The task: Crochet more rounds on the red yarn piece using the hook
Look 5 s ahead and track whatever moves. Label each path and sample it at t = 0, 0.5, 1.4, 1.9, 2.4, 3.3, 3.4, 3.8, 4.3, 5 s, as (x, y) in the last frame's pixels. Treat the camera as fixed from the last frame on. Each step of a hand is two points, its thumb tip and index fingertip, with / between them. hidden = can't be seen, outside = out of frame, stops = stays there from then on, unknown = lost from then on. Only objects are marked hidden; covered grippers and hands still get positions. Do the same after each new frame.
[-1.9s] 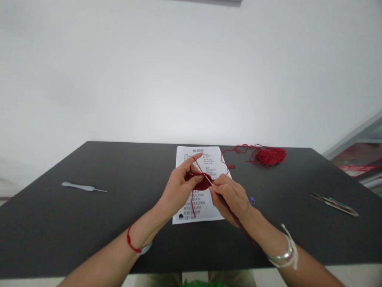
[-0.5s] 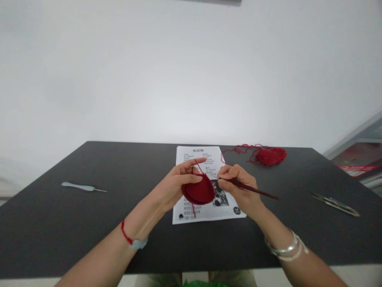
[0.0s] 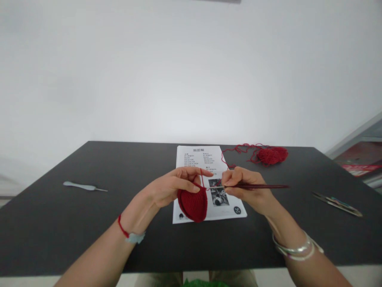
red crocheted piece: (193, 203) (203, 188) (202, 190) (202, 188) (202, 186) (204, 190) (204, 191) (199, 191) (193, 202) (202, 185)
crochet hook with dark red handle: (249, 187) (243, 180) (231, 208) (225, 215) (225, 209) (238, 182) (231, 205) (244, 188) (249, 184) (242, 176)
left hand: (201, 192)/(211, 177) (212, 181)/(212, 166) (211, 180)/(211, 164) (211, 179)/(207, 159) (209, 176)/(205, 155) (213, 181)/(210, 160) (213, 181)/(210, 159) (205, 179)/(209, 161) (202, 191)/(212, 176) (211, 179)/(210, 162)
right hand: (224, 193)/(231, 190) (220, 176)/(226, 179) (213, 187)/(212, 195) (211, 189)/(209, 198) (210, 190)/(209, 200) (215, 177)/(220, 182) (211, 183)/(212, 189) (217, 182)/(222, 184) (223, 189)/(229, 188) (221, 173)/(226, 177)

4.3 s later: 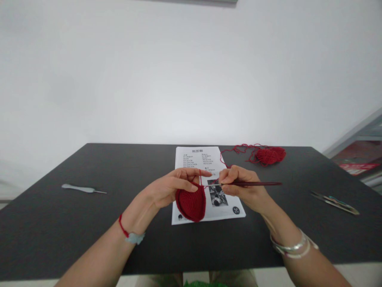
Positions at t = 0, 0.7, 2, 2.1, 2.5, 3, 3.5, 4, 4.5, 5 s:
red crocheted piece: (192, 203) (200, 186) (200, 189) (201, 185) (200, 184) (203, 190) (196, 193) (191, 206) (202, 188) (201, 188)
crochet hook with dark red handle: (246, 183) (239, 176) (221, 210) (225, 208) (248, 183) (223, 211) (246, 185) (246, 185) (240, 178) (246, 185)
left hand: (200, 191)/(210, 176) (208, 179)/(208, 163) (208, 178)/(206, 161) (206, 177)/(204, 157) (204, 177)/(206, 158) (213, 181)/(210, 162) (202, 181)/(207, 164) (201, 194)/(212, 181) (210, 182)/(211, 166) (207, 180)/(210, 164)
right hand: (221, 189)/(227, 187) (218, 173)/(223, 177) (209, 186)/(207, 196) (210, 188)/(210, 198) (221, 176)/(229, 182) (211, 188)/(209, 194) (218, 181)/(224, 182) (222, 192)/(228, 189) (219, 175)/(225, 177) (219, 180)/(227, 183)

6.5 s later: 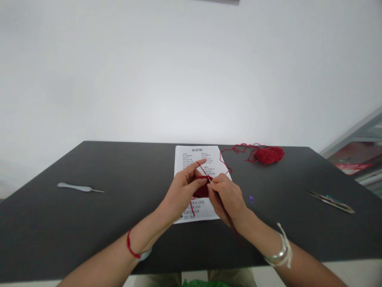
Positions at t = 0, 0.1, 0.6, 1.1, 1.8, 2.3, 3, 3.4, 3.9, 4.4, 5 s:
red crocheted piece: (201, 188) (201, 185) (200, 185) (201, 190) (194, 196) (186, 207) (209, 197) (236, 201) (239, 210) (224, 197) (215, 203)
crochet hook with dark red handle: (224, 210) (234, 207) (248, 193) (222, 212) (248, 183) (243, 183) (239, 186) (249, 173) (258, 180) (255, 182) (242, 186)
left hand: (210, 179)/(208, 160) (206, 178)/(206, 158) (203, 176)/(206, 159) (212, 180)/(211, 163) (202, 184)/(209, 169) (198, 193)/(208, 182) (214, 186)/(213, 165) (200, 169)/(205, 179) (158, 150)/(162, 152) (223, 185)/(212, 185) (206, 166)/(211, 178)
right hand: (211, 189)/(209, 197) (213, 187)/(214, 195) (218, 183)/(225, 187) (210, 189)/(207, 196) (222, 182)/(227, 183) (224, 190)/(229, 187) (215, 183)/(213, 179) (237, 180)/(240, 176) (235, 189)/(240, 183) (227, 181)/(233, 180) (218, 187)/(224, 184)

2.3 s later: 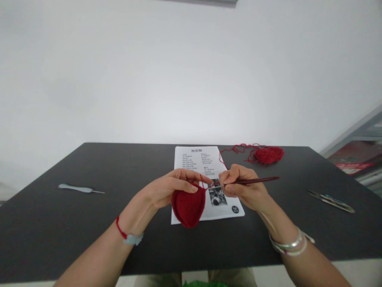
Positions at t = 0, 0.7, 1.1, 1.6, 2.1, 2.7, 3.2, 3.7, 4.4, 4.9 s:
red crocheted piece: (189, 206) (212, 196) (238, 199) (241, 208) (226, 196) (217, 202) (221, 204) (217, 213) (220, 201) (212, 193)
crochet hook with dark red handle: (245, 182) (240, 185) (251, 172) (260, 179) (257, 181) (244, 185) (246, 181) (242, 186) (246, 181) (244, 185)
left hand: (201, 192)/(210, 182) (216, 185)/(215, 164) (202, 168)/(207, 179) (160, 150)/(164, 152) (225, 185)/(214, 184) (208, 166)/(213, 178) (204, 156)/(219, 176) (179, 135)/(197, 133) (220, 178)/(222, 166) (214, 182)/(213, 165)
right hand: (226, 189)/(231, 186) (218, 182)/(215, 179) (240, 178)/(242, 175) (237, 187)/(243, 182) (229, 180)/(235, 180) (221, 186)/(226, 183) (226, 185)/(232, 181) (218, 197)/(224, 191) (222, 186)/(227, 182) (221, 180)/(222, 180)

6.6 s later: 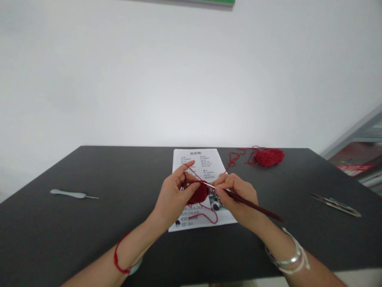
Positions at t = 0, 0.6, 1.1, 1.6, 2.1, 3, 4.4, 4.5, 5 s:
red crocheted piece: (198, 193) (199, 192) (199, 196) (195, 189) (199, 195) (192, 200) (196, 197) stops
crochet hook with dark red handle: (245, 202) (227, 218) (223, 218) (241, 186) (233, 182) (244, 188) (232, 178) stops
left hand: (201, 182)/(196, 162) (203, 184)/(197, 164) (206, 184)/(197, 162) (198, 181)/(194, 161) (205, 185)/(199, 164) (202, 188)/(202, 170) stops
right hand: (215, 187)/(220, 195) (209, 198)/(205, 207) (207, 195)/(203, 203) (214, 181)/(220, 188) (213, 180)/(220, 185) (216, 187)/(223, 188) (216, 175)/(222, 181) stops

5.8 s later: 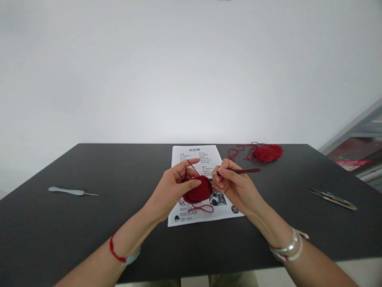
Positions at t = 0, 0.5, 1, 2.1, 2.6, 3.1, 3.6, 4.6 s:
crochet hook with dark red handle: (235, 171) (239, 172) (246, 181) (244, 193) (225, 184) (222, 179) (242, 174) (241, 172)
left hand: (203, 181)/(201, 161) (203, 181)/(202, 164) (200, 180)/(198, 162) (202, 179)/(199, 161) (209, 186)/(206, 170) (208, 188)/(206, 171) (205, 183)/(203, 170) (204, 178)/(201, 176)
right hand: (218, 170)/(224, 174) (220, 171)/(226, 175) (217, 178)/(225, 182) (216, 178)/(216, 179) (198, 181)/(203, 184) (199, 176)/(205, 182) (222, 166)/(221, 163) (221, 172)/(227, 175)

